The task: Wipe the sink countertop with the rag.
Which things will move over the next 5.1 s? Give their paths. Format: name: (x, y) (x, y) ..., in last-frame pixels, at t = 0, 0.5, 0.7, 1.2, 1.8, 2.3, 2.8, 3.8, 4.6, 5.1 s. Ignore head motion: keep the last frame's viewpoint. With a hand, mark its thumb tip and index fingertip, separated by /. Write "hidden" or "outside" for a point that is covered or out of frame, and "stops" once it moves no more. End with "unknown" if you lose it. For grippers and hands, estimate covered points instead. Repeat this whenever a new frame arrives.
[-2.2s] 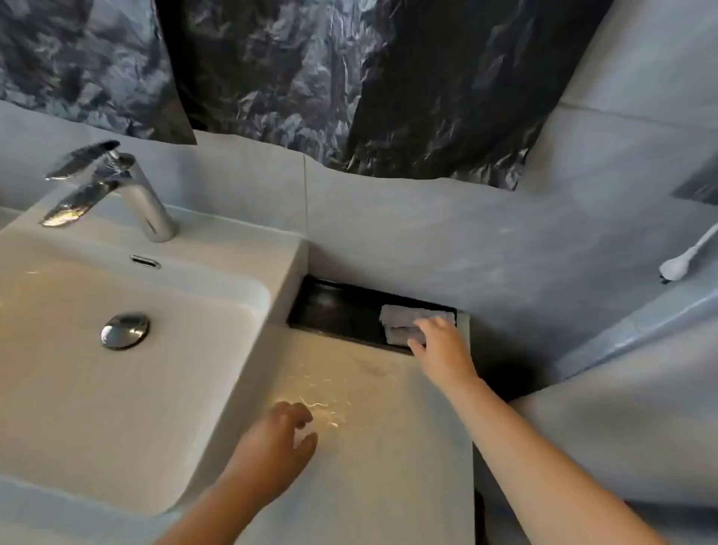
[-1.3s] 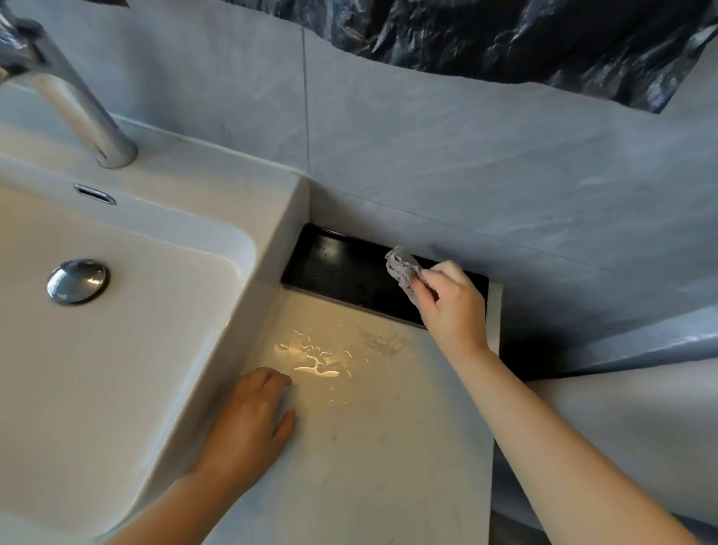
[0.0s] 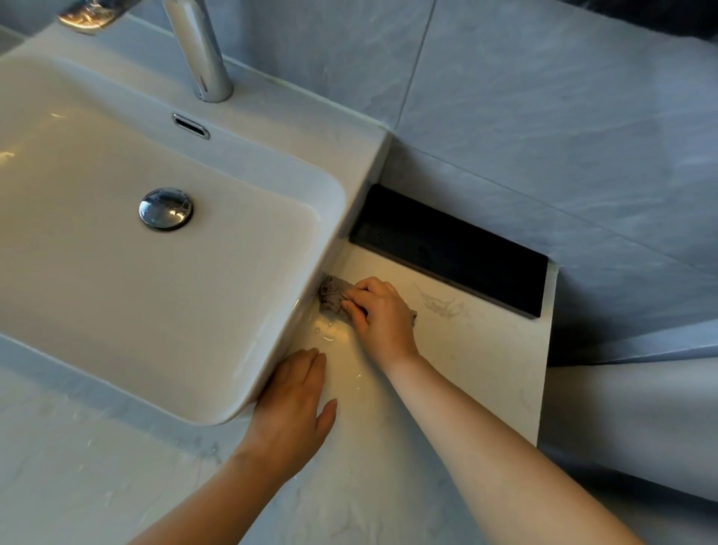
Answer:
small gray rag: (337, 297) (410, 276) (402, 280) (382, 334) (450, 297) (426, 371) (489, 316) (509, 322) (468, 458) (478, 359)
left hand: (331, 412)/(316, 366) (339, 411)/(315, 373) (339, 411)/(315, 373) (340, 409)/(314, 373) (368, 423)/(347, 382) (374, 424)/(349, 382) (378, 426)/(349, 382) (399, 469)/(367, 418) (389, 478)/(367, 420) (344, 492)/(327, 434)
right hand: (345, 302)/(342, 298) (423, 280)/(419, 272) (413, 287)/(411, 277) (395, 339)/(390, 329) (462, 305)/(460, 294) (440, 379)/(436, 367) (505, 326)/(502, 314) (522, 332)/(521, 321) (480, 469)/(479, 457) (487, 369)/(489, 356)

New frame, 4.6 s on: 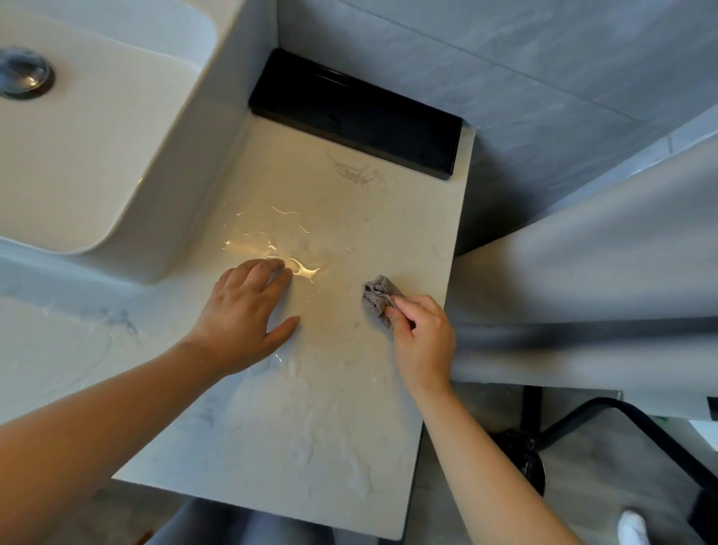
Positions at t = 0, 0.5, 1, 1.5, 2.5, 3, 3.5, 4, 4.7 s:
small gray rag: (380, 300) (391, 217) (342, 278) (359, 195) (305, 215) (295, 192) (241, 278) (249, 175) (227, 183)
left hand: (299, 317)/(284, 281) (254, 331)/(243, 295) (241, 340)/(231, 296) (243, 337)/(233, 297) (195, 343)/(178, 307) (194, 346)/(178, 306) (182, 350)/(172, 308) (156, 365)/(136, 314) (155, 368)/(136, 317)
right hand: (392, 307)/(392, 299) (398, 223)/(402, 213) (350, 291)/(351, 280) (367, 202)/(367, 197) (318, 224)/(317, 217) (300, 197)/(301, 189) (253, 283)/(252, 275) (258, 179)/(258, 178) (241, 194)/(241, 198)

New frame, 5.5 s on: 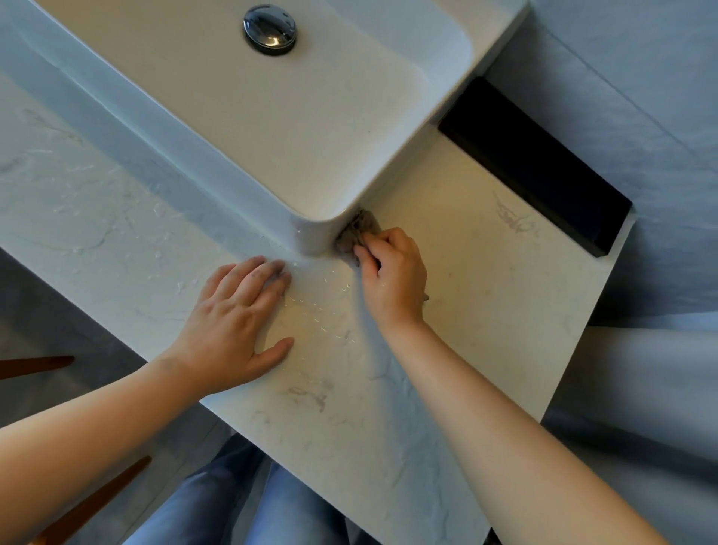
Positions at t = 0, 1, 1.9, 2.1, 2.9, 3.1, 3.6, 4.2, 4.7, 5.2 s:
small gray rag: (357, 234) (318, 280) (396, 288) (382, 300) (453, 324) (455, 334) (385, 419) (475, 376) (412, 475) (482, 449)
left hand: (292, 341)/(283, 281) (254, 380)/(249, 313) (258, 381)/(247, 315) (266, 405)/(247, 346) (277, 439)/(254, 369) (277, 441)/(254, 368) (314, 495)/(290, 414) (308, 491)/(287, 414) (314, 492)/(288, 414) (321, 535)/(304, 452)
right hand: (362, 249)/(363, 246) (323, 293)/(325, 283) (396, 304)/(401, 292) (383, 316)/(387, 303) (463, 339)/(463, 322) (463, 349)/(466, 337) (392, 436)/(394, 418) (483, 391)/(487, 375) (416, 493)/(417, 473) (484, 468)/(489, 452)

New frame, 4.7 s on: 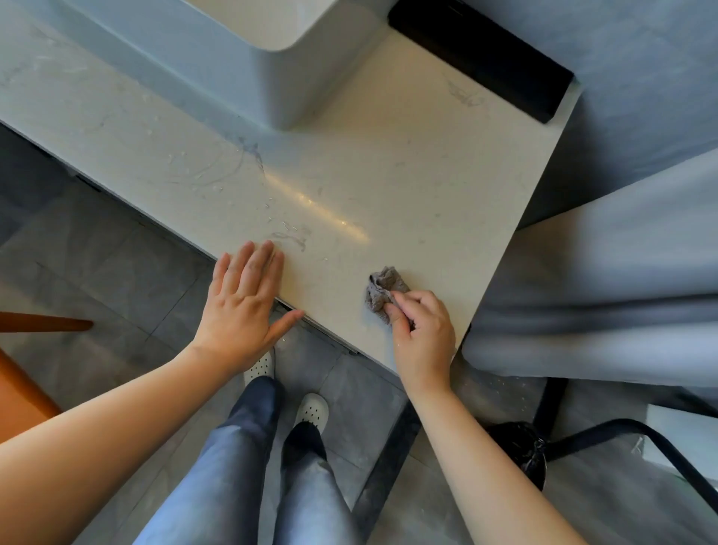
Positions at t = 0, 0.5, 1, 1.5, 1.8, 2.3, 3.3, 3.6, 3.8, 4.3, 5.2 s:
small gray rag: (385, 292) (447, 274) (419, 321) (410, 333) (424, 278) (350, 291) (346, 237) (290, 265) (269, 289) (341, 201) (300, 188)
left hand: (302, 309)/(275, 258) (311, 340)/(292, 288) (303, 340)/(288, 289) (300, 341)/(288, 288) (296, 340)/(287, 290) (260, 302)/(250, 263) (243, 273)/(225, 229) (227, 257)/(226, 226) (224, 248)/(221, 215) (204, 241)/(198, 198) (203, 242)/(200, 200)
right hand: (389, 305)/(390, 292) (450, 288)/(454, 278) (419, 333)/(424, 321) (421, 341)/(415, 331) (425, 288)/(429, 282) (351, 303)/(356, 292) (347, 247)/(353, 241) (293, 277)/(298, 269) (275, 291)/(274, 284) (344, 209)/(348, 205) (304, 186)/(307, 176)

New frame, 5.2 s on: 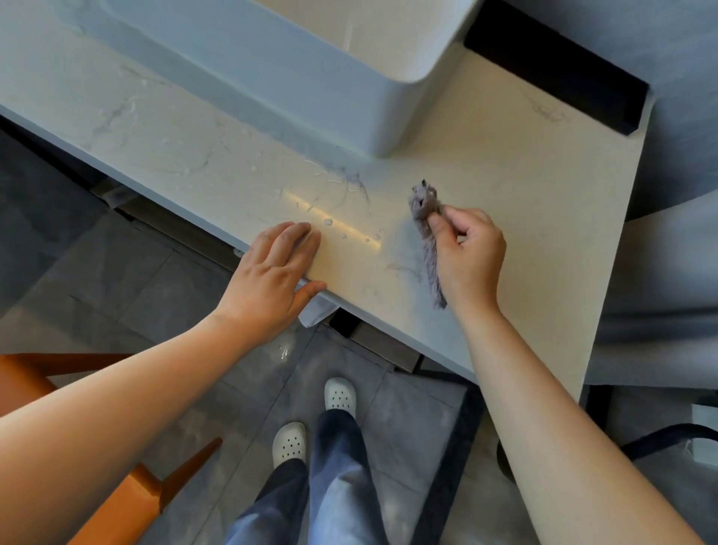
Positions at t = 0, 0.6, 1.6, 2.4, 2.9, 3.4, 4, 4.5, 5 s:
small gray rag: (426, 219) (358, 226) (362, 164) (325, 217) (326, 146) (283, 206) (331, 226) (325, 230) (299, 215)
left hand: (323, 280)/(309, 235) (290, 262)/(270, 230) (272, 234)/(234, 183) (269, 232)/(234, 185) (269, 234)/(235, 184) (223, 214)/(204, 179) (221, 214)/(195, 173) stops
right hand: (433, 217)/(432, 206) (362, 236)/(364, 229) (368, 171)/(369, 164) (334, 217)/(329, 210) (333, 158)/(334, 146) (295, 213)/(292, 205) (354, 161)/(362, 148) (361, 213)/(368, 207) (308, 249)/(313, 225)

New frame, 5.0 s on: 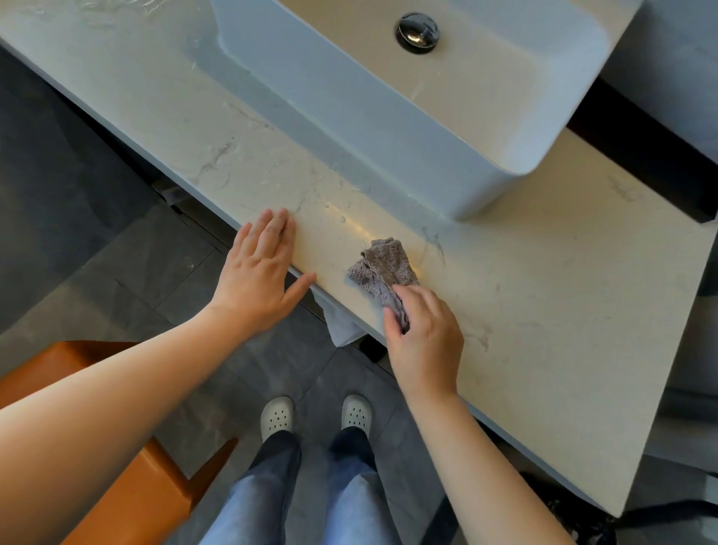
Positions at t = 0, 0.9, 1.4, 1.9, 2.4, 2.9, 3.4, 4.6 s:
small gray rag: (384, 275) (397, 255) (400, 208) (331, 282) (382, 185) (342, 200) (313, 239) (312, 177)
left hand: (314, 271)/(289, 217) (315, 271)/(290, 217) (314, 269)/(289, 220) (285, 263)/(286, 226) (260, 230)/(248, 187) (255, 231)/(248, 186) (245, 225)/(248, 181) (225, 190)/(210, 160)
right hand: (388, 309)/(396, 286) (402, 270)/(407, 253) (396, 225)/(405, 212) (339, 293)/(340, 271) (372, 198)/(388, 187) (342, 217)/(350, 203) (325, 248)/(326, 224) (320, 193)/(321, 176)

